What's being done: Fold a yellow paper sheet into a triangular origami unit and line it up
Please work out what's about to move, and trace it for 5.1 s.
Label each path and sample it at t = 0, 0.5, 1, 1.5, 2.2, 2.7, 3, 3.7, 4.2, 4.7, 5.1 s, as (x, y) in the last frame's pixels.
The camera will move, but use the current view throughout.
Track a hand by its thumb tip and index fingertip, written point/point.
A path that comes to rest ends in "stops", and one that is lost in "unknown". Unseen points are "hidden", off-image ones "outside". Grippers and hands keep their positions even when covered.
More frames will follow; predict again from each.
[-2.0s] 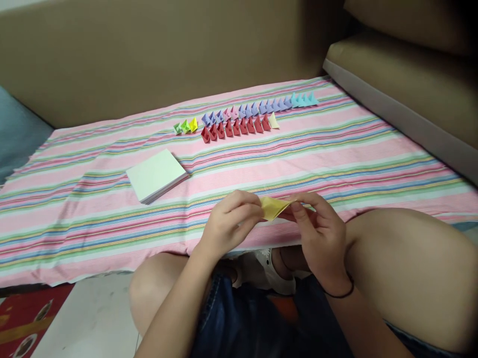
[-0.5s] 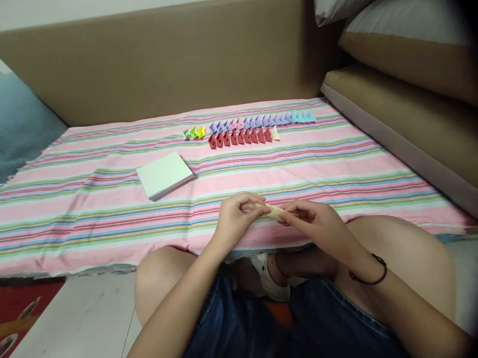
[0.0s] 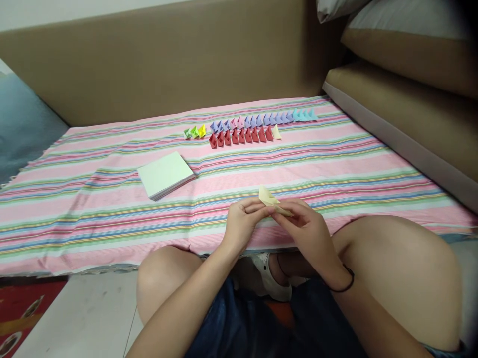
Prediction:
yellow folded origami paper: (269, 199) (270, 200) (269, 205) (276, 208) (277, 205) (276, 208) (276, 209) (273, 201) (266, 210) (272, 210) (277, 214)
left hand: (278, 207)/(273, 203) (278, 207)/(274, 206) (276, 209)/(271, 202) (282, 211)/(279, 212) (277, 207)/(273, 198) (279, 209)/(277, 210) (273, 204)/(277, 206) (264, 193)/(257, 196) (270, 198)/(268, 195) (276, 207)/(277, 198) (275, 210)/(281, 201)
right hand: (273, 212)/(271, 208) (278, 211)/(284, 206) (275, 212)/(278, 203) (279, 211)/(282, 215) (282, 207)/(286, 213) (281, 210)/(283, 211) (289, 204)/(283, 206) (291, 205)/(279, 201) (276, 215)/(275, 195) (278, 208)/(275, 198) (277, 206)/(274, 199)

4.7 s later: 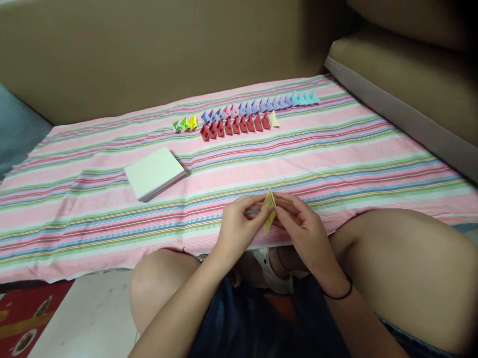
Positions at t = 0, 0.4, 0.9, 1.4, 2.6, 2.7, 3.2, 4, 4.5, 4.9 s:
yellow folded origami paper: (269, 210) (274, 213) (276, 212) (277, 212) (280, 211) (279, 212) (267, 204) (273, 215) (270, 207) (267, 208)
left hand: (273, 206)/(273, 196) (272, 210)/(279, 199) (274, 209)/(280, 200) (276, 211)/(279, 200) (282, 215)/(278, 202) (282, 216)/(277, 205) (278, 210)/(270, 209) (272, 199)/(273, 211) (267, 195)/(272, 199) (269, 201)/(268, 204)
right hand: (275, 208)/(272, 196) (274, 205)/(271, 196) (273, 209)/(272, 195) (275, 209)/(269, 197) (274, 203)/(275, 200) (273, 205)/(275, 199) (271, 215)/(271, 215) (277, 221)/(274, 220) (281, 212)/(281, 211) (280, 212)/(275, 212)

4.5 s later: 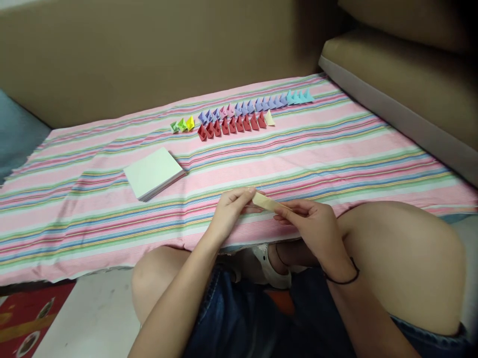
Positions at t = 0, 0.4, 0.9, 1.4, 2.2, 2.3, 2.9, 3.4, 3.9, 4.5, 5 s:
yellow folded origami paper: (265, 203) (262, 204) (264, 193) (263, 198) (268, 201) (269, 201) (268, 201) (269, 201) (264, 200) (255, 203) (255, 201)
left hand: (261, 191)/(267, 195) (263, 197)/(263, 200) (246, 180)/(257, 187) (265, 195)/(270, 184) (265, 197)/(265, 182) (264, 197)/(260, 188) (257, 203)/(271, 200) (267, 208)/(274, 200) (264, 205)/(257, 189) (260, 209)/(259, 198) (261, 205)/(261, 197)
right hand: (275, 207)/(276, 207) (274, 207)/(270, 207) (278, 203)/(274, 199) (270, 210)/(268, 198) (273, 201)/(269, 198) (274, 201)/(270, 196) (274, 200)/(269, 194) (275, 200)/(270, 195) (272, 202)/(267, 195) (263, 208)/(258, 201) (263, 209)/(260, 201)

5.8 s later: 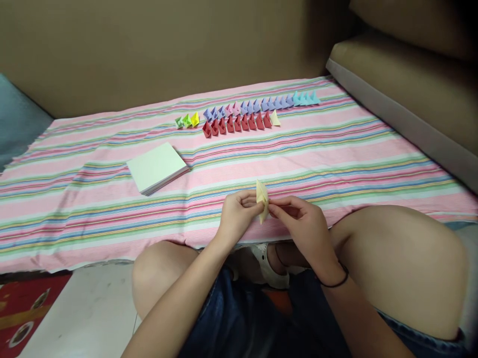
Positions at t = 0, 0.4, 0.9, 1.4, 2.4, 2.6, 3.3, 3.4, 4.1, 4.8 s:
yellow folded origami paper: (262, 200) (265, 203) (263, 201) (259, 204) (261, 206) (263, 203) (265, 190) (265, 183) (244, 156) (285, 119)
left hand: (270, 207)/(270, 198) (273, 198)/(272, 201) (278, 204)/(272, 200) (273, 205)/(266, 198) (269, 199)/(263, 204) (269, 194)/(263, 199) (258, 188)/(251, 188) (257, 180)/(251, 180) (236, 151)/(236, 162) (223, 148)/(226, 158)
right hand: (269, 206)/(268, 205) (271, 207)/(273, 203) (268, 209)/(273, 202) (268, 212)/(268, 220) (268, 205)/(267, 216) (271, 200)/(268, 209) (278, 190)/(277, 199) (279, 184)/(277, 193) (258, 159)/(257, 157) (294, 113)/(298, 110)

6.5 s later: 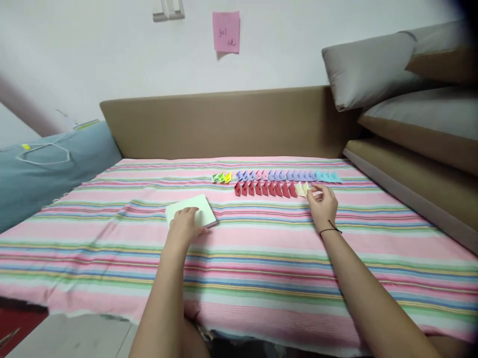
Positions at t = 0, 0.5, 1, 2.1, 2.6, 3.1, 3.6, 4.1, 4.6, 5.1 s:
left hand: (206, 227)/(202, 209) (194, 215)/(194, 222) (198, 220)/(190, 225) (207, 226)/(200, 219) (199, 216)/(194, 222) (202, 220)/(198, 221) (202, 220)/(197, 219) (207, 223)/(201, 217) (205, 219)/(206, 208) (199, 221)/(202, 209)
right hand: (309, 191)/(310, 185) (256, 222)/(250, 219) stops

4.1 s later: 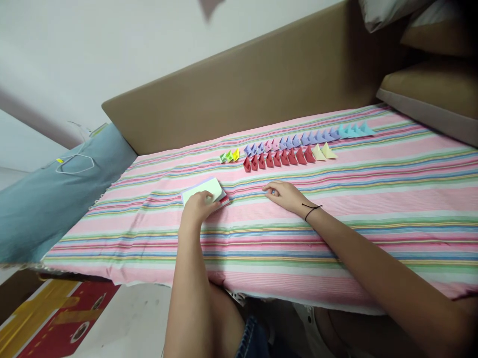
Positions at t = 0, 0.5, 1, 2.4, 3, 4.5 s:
pale yellow-green paper sheet: (204, 192) (199, 189) (199, 190) (229, 189) (294, 212) (325, 249)
left hand: (218, 203)/(213, 198) (216, 200)/(215, 189) (211, 202)/(212, 191) (219, 184)/(222, 190) (271, 199)/(269, 204) (301, 247)/(297, 231)
right hand: (268, 194)/(263, 193) (268, 194)/(264, 193) (269, 194)/(264, 193) (267, 194)/(264, 193) (316, 201)/(313, 200) (358, 251)/(370, 271)

